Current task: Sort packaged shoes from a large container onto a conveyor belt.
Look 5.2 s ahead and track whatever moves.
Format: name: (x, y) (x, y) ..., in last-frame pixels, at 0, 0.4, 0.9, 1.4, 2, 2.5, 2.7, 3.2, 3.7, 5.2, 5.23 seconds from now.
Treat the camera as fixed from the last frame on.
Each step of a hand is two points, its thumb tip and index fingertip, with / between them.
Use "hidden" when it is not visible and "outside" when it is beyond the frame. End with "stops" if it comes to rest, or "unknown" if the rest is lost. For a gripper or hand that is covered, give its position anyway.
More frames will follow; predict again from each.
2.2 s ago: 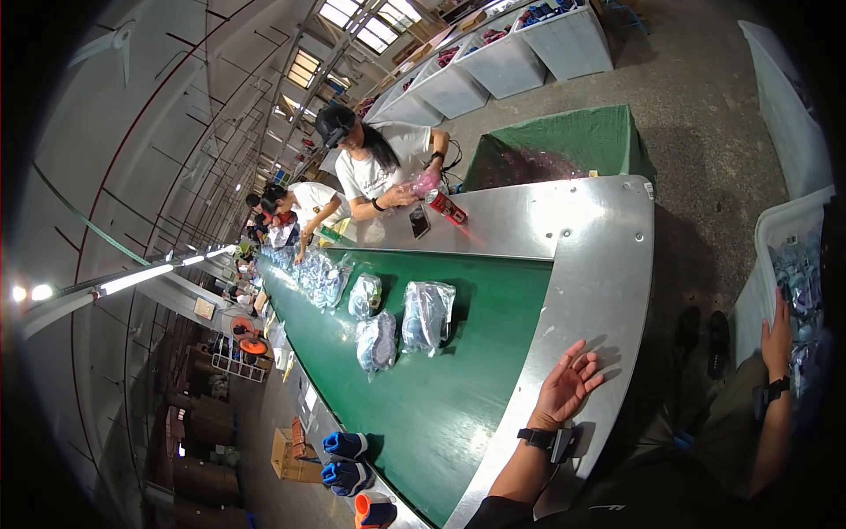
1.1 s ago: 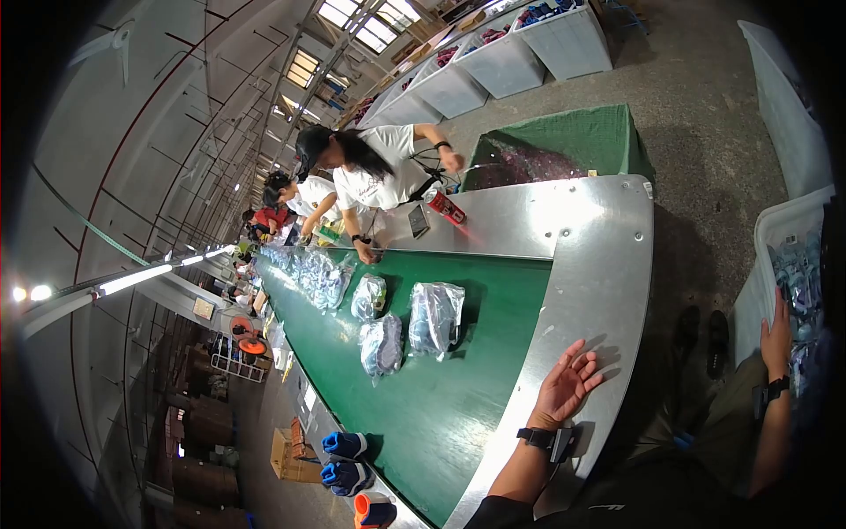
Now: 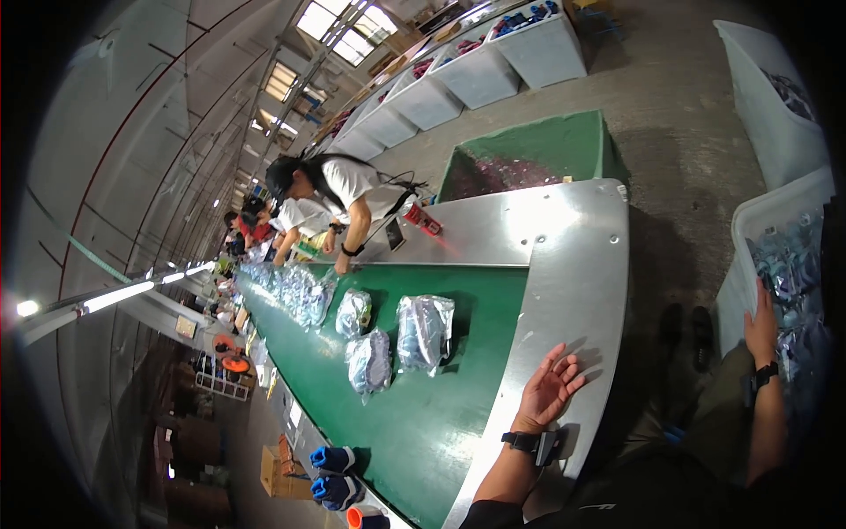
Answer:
bagged pair of blue and purple shoes: (424, 333) hidden hidden hidden (543, 360) (601, 364) (661, 411) (796, 282) (805, 298) stops
left hand: (546, 361)/(565, 345) (541, 331)/(553, 319) (584, 247)/(593, 235) (498, 334)/(500, 319) (506, 379)/(490, 360) (540, 375)/(556, 371) (583, 418)/(590, 382) (595, 378)/(612, 372) (586, 379)/(602, 375) (576, 382)/(590, 369) (581, 383)/(593, 370)
right hand: (753, 316)/(762, 278) (733, 317)/(744, 290) (737, 314)/(747, 282) (738, 319)/(747, 290) (747, 317)/(759, 281) (698, 368)/(709, 309) (665, 409)/(660, 363) (786, 305)/(796, 268) (782, 325)/(789, 310) (807, 295)/(814, 280) (808, 299)/(817, 278)

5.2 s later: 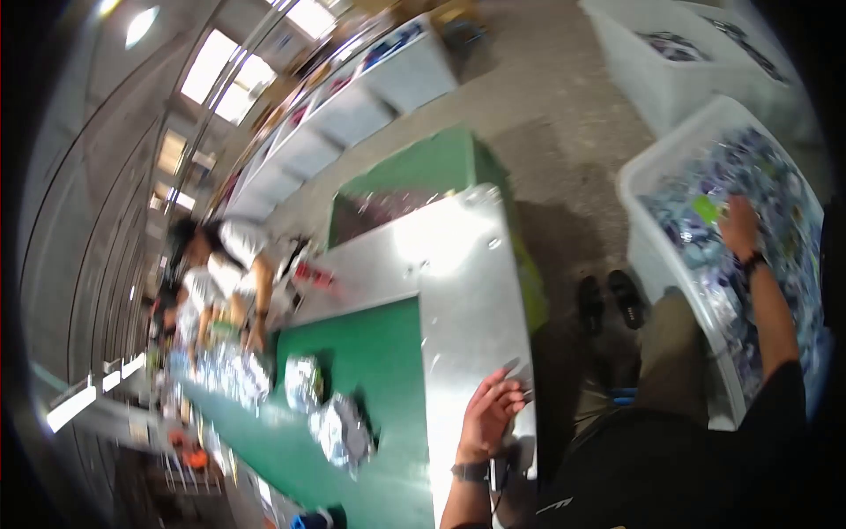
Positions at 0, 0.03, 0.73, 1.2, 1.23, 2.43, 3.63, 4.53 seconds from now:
bagged pair of blue and purple shoes: (341, 431) (341, 431) (351, 433) (421, 426) (426, 425) (598, 382) (686, 228) (688, 228)
left hand: (485, 392)/(496, 375) (490, 392)/(500, 375) (349, 450)/(354, 452) (408, 448)/(387, 444) (407, 449)/(391, 447) (491, 387)/(528, 379) (481, 384)/(490, 378) (472, 389)/(481, 380)
right hand: (719, 215)/(722, 198) (722, 217)/(725, 194) (671, 291)/(669, 274) (640, 316)/(636, 301) (638, 318)/(634, 303) (630, 368)/(620, 337) (681, 245)/(688, 210) (646, 278)/(641, 251)

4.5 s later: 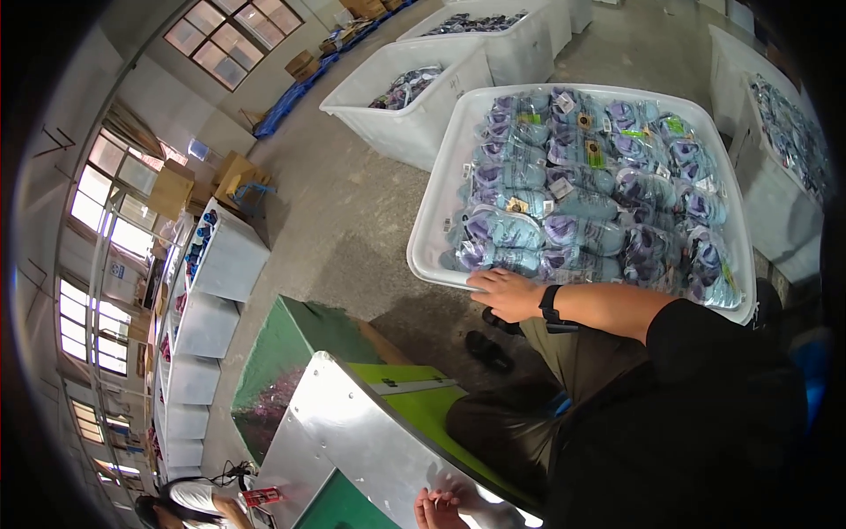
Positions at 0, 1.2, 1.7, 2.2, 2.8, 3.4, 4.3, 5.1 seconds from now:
bagged pair of blue and purple shoes: hidden outside outside (362, 505) (380, 415) (415, 132) (469, 113) (471, 108)
left hand: (426, 502)/(428, 491) outside outside (407, 521)/(370, 512) (395, 440)/(393, 415) (402, 450)/(370, 451) (400, 468)/(366, 466) (402, 462)/(370, 462)
right hand: (493, 312)/(472, 297) (501, 299)/(488, 292) (497, 299)/(488, 294) (472, 364)/(454, 352) (430, 443)/(385, 371) (422, 112)/(422, 108) (466, 151)/(460, 133) (468, 156)/(459, 128)

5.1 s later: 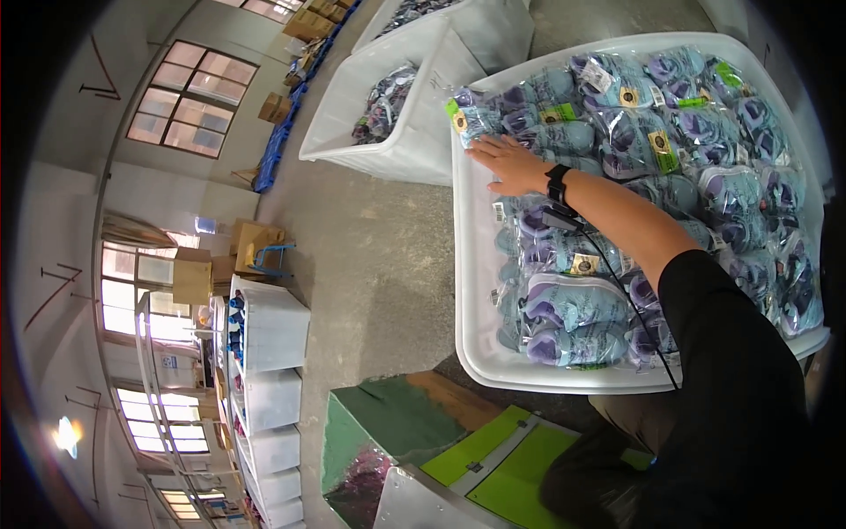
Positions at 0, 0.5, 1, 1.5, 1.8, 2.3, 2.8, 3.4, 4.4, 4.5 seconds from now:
bagged pair of blue and purple shoes: outside outside outside outside outside outside outside outside (471, 195) (471, 193)
left hand: outside (509, 524)/outside outside outside outside outside outside outside outside outside
right hand: (493, 184)/(470, 150) (496, 236)/(473, 214) (657, 325)/(623, 322) (627, 376)/(593, 384) (578, 465)/(545, 477) (578, 508)/(551, 514) outside outside (468, 209)/(475, 179) (470, 213)/(475, 183)

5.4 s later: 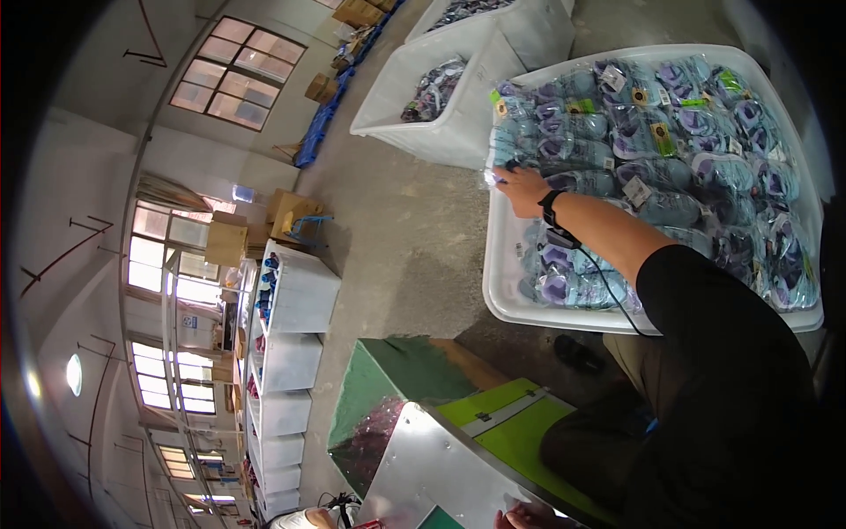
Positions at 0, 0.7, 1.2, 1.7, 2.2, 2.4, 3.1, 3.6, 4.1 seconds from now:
bagged pair of blue and purple shoes: (510, 152) (525, 178) stops
left hand: (510, 513)/(511, 508) (514, 514)/(512, 506) (528, 494)/(520, 489) (529, 491)/(520, 485) (528, 491)/(519, 486) (528, 491)/(519, 486) (529, 489)/(521, 484) (521, 508)/(510, 501) outside
right hand: (522, 200)/(508, 187) (555, 332)/(536, 326) (561, 314)/(543, 307) (562, 306)/(548, 299) stops

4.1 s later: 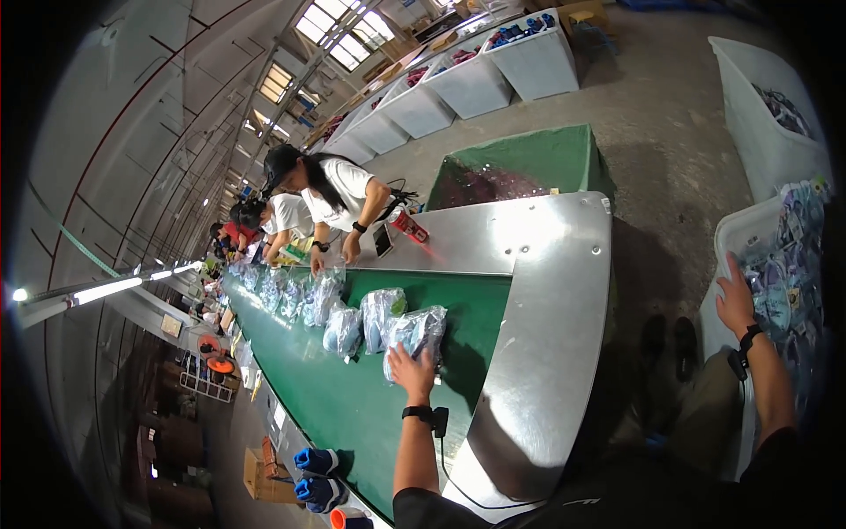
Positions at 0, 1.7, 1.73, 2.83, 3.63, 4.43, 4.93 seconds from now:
bagged pair of blue and purple shoes: (415, 340) (599, 362) (586, 342) (777, 225) (768, 221) stops
left hand: (428, 351)/(398, 340) (531, 379)/(512, 355) (538, 380)/(514, 355) (557, 368)/(554, 357) (558, 366)/(553, 351) (559, 366)/(556, 353) (536, 350)/(540, 343)
right hand: (723, 297)/(723, 285) (663, 343)/(665, 318) (636, 362)/(638, 332) (735, 237)/(750, 232) (734, 246)/(740, 213) (697, 315)/(701, 305) (701, 315)/(704, 310)

